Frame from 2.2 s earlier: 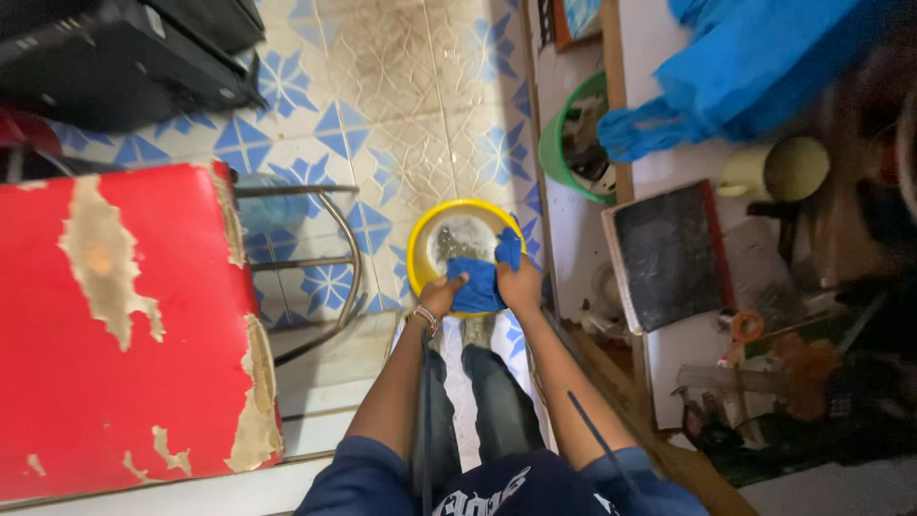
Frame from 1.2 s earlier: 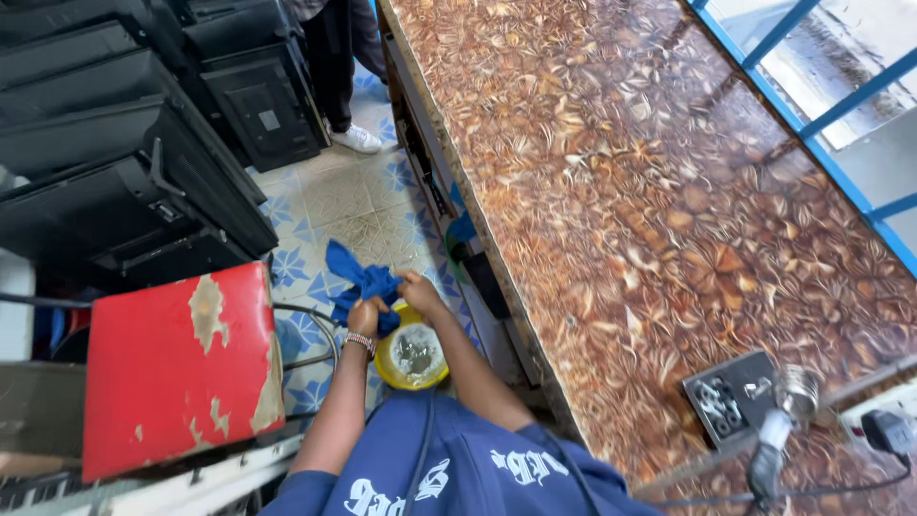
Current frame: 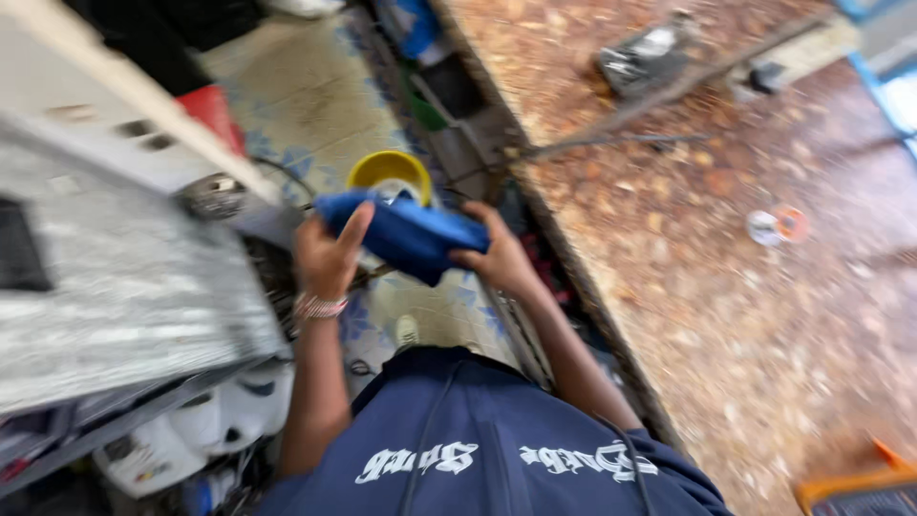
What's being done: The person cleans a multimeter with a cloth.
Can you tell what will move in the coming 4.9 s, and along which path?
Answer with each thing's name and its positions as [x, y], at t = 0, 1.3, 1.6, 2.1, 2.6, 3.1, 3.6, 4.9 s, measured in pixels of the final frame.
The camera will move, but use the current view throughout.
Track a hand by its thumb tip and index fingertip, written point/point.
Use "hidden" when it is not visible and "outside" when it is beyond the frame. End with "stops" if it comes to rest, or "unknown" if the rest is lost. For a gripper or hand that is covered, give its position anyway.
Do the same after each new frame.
blue cloth: [407, 234] [569, 371] [545, 422] [623, 397] [713, 332] [742, 370] [733, 363] [803, 320]
left hand: [370, 210]/[365, 213] [522, 376]/[545, 372] outside [686, 363]/[723, 363] [724, 385]/[744, 356] [641, 156]/[643, 150] [663, 144]/[673, 135] [792, 239]/[805, 204]
right hand: [451, 256]/[466, 206] [599, 384]/[646, 355] [569, 410]/[590, 400] [666, 394]/[682, 377] [740, 316]/[756, 297] [728, 352]/[735, 326] [707, 351]/[714, 318] [790, 309]/[823, 296]

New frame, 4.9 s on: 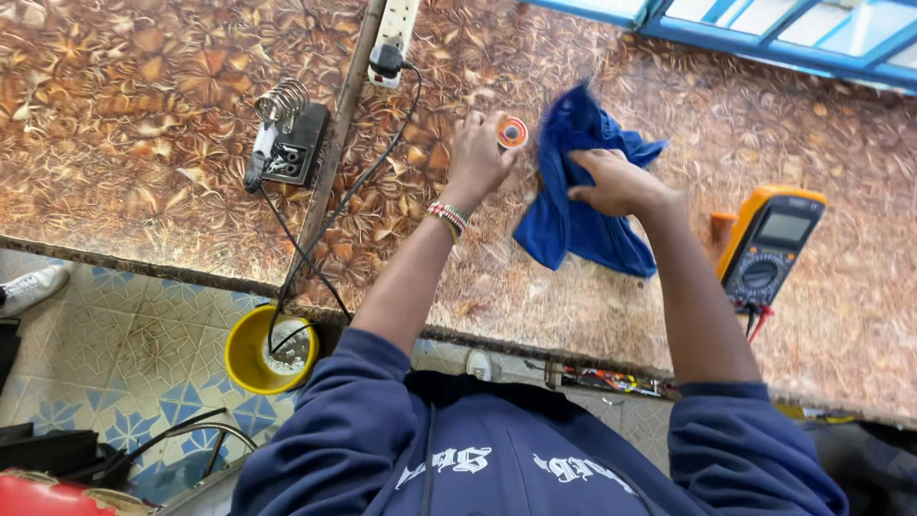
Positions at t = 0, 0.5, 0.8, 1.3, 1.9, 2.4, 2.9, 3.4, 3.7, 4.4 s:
blue cloth: [585, 186] [516, 114] [507, 81] [512, 120] [491, 140] [458, 27] [438, 56] [453, 90] [554, 66] [521, 109]
orange and white solder spool: [510, 135] [205, 292] [160, 229] [161, 223] [163, 215] stops
white power strip: [394, 37] [394, 37] [394, 37] [394, 37] [397, 5] outside outside [379, 0] [386, 19] [386, 23]
left hand: [519, 149]/[501, 118] [233, 291]/[190, 286] [192, 236]/[148, 230] [220, 69]/[199, 24] [420, 46]/[354, 3] outside outside outside [410, 22]/[368, 26] [402, 30]/[365, 18]
right hand: [569, 190]/[580, 157] [466, 100]/[490, 62] [441, 51]/[474, 22] [465, 101]/[490, 59] [437, 149]/[421, 104] [375, 25]/outside [381, 46]/outside [426, 93]/[419, 39] [531, 53]/[551, 16] [478, 77]/[501, 37]

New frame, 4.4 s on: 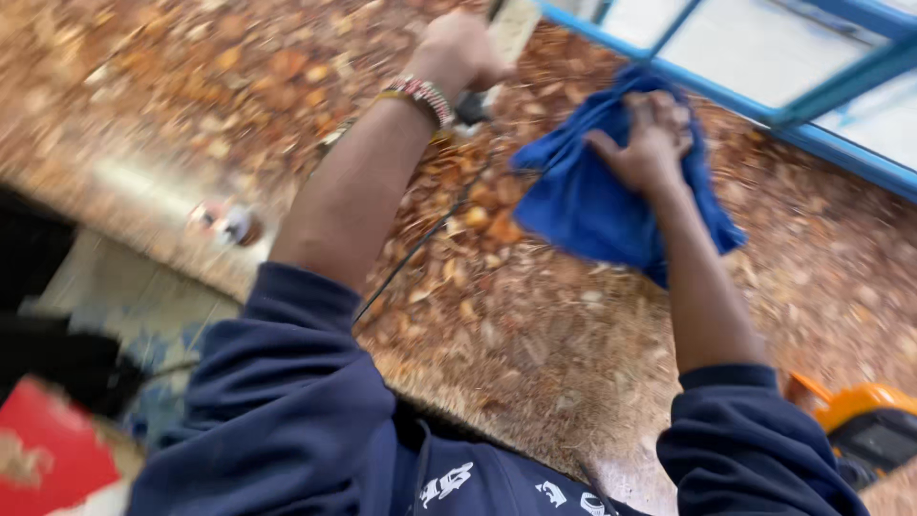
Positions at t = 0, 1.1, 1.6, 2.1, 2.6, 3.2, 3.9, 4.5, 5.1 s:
blue cloth: [619, 183] [444, 311] [529, 290] [665, 293] [576, 417] [573, 348] [682, 199] [769, 455] [735, 290]
orange multimeter: [867, 433] [867, 433] [867, 433] [867, 433] [867, 433] [832, 423] outside outside outside
white power strip: [500, 54] hidden hidden [477, 58] stops
black soldering iron cord: [423, 244] [369, 291] [382, 270] [405, 241] stops
left hand: [516, 72]/[479, 47] [317, 365]/[337, 385] [299, 383]/[306, 360] [204, 487]/[238, 449] outside/[574, 421] [685, 346]/[671, 274] [807, 176]/[754, 121] outside [802, 365]/[818, 301]
right hand: [582, 140]/[622, 98] [358, 350]/[360, 297] [501, 286]/[531, 231] [648, 276]/[706, 266] [556, 461]/[576, 430] [865, 432]/[852, 420] outside outside outside

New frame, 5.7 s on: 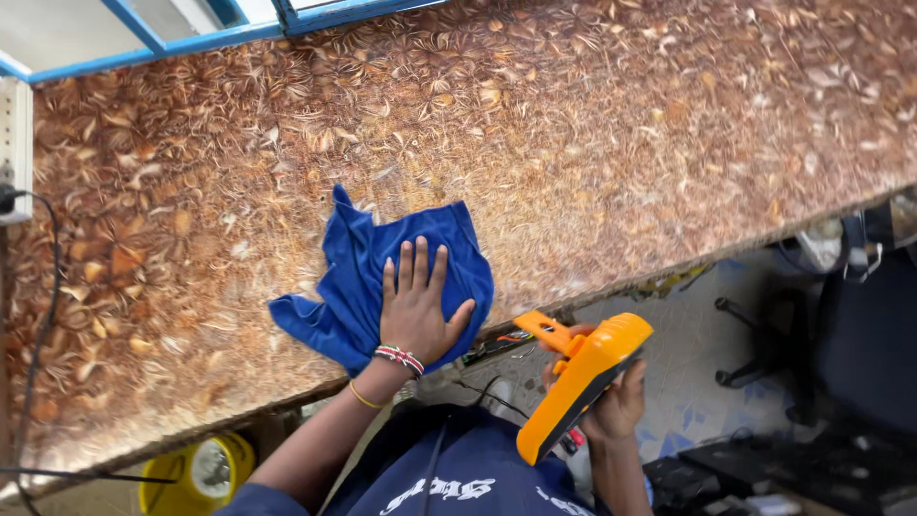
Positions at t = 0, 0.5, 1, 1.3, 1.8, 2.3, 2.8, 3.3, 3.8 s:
blue cloth: [390, 284] [368, 163] [397, 86] [539, 56] [530, 241] [595, 235] [631, 246] [631, 246] [631, 238]
orange multimeter: [585, 387] [625, 351] [689, 332] [702, 362] [678, 381] [671, 431] [587, 393] [348, 292] [323, 287]
left hand: [471, 302]/[441, 246] [407, 111]/[344, 94] [473, 32]/[410, 30] [632, 51]/[601, 11] [568, 272]/[569, 211] [699, 277]/[679, 211] [475, 278]/[509, 271] [343, 310]/[334, 287] [356, 337]/[355, 320]
right hand: [642, 365]/[575, 331] [684, 316]/[607, 305] [746, 317]/[673, 299] [768, 355]/[692, 325] [748, 366]/[673, 332] [736, 436]/[700, 394] [598, 395]/[579, 359] [412, 274]/[416, 229] [569, 217]/[635, 201]

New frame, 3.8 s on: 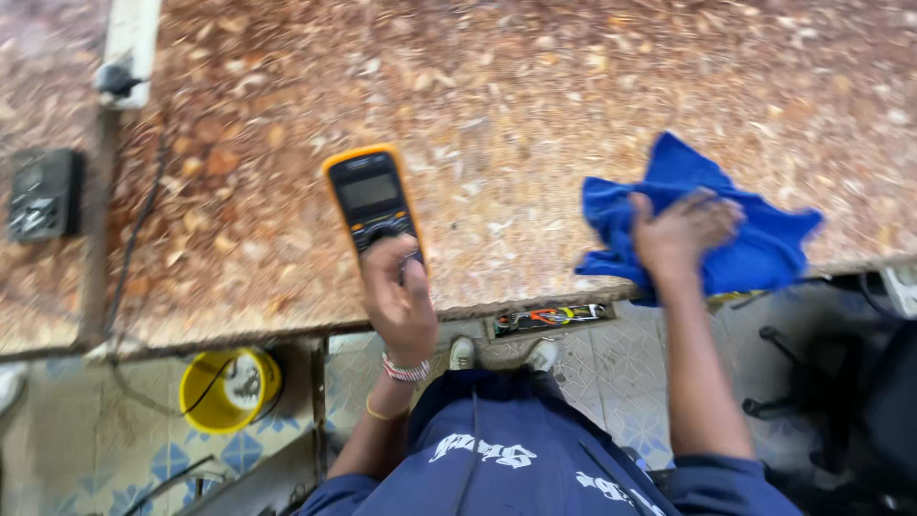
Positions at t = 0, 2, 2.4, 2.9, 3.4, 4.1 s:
blue cloth: [695, 229] [831, 71] [646, 199] outside [738, 233] outside
left hand: [409, 262]/[410, 247] [521, 260]/[522, 256] [514, 244]/[510, 241] [532, 246]/[528, 249] [503, 242]/[499, 241] [616, 315]/[614, 306]
right hand: [634, 197]/[707, 193] [815, 47]/[850, 10] [611, 245]/[601, 200] outside [708, 267]/[706, 210] outside

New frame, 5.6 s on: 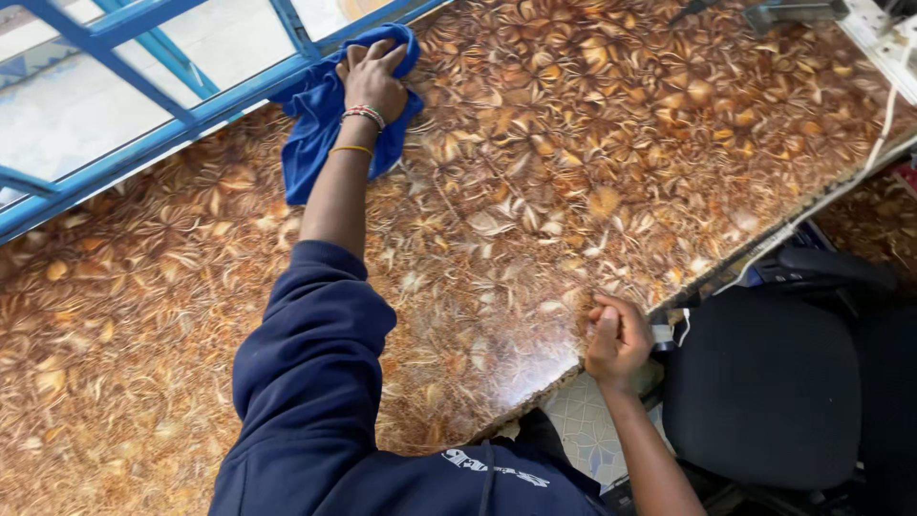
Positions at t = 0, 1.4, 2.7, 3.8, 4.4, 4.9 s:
blue cloth: [344, 118] [414, 382] [625, 209] [558, 1] outside outside
left hand: [396, 82]/[409, 46] [464, 356]/[406, 317] [666, 258]/[661, 205] outside outside outside
right hand: [614, 309]/[598, 298] [710, 172]/[705, 168] [728, 172]/[721, 179] [848, 130]/[815, 144] [848, 129]/[820, 142] [837, 130]/[814, 139]

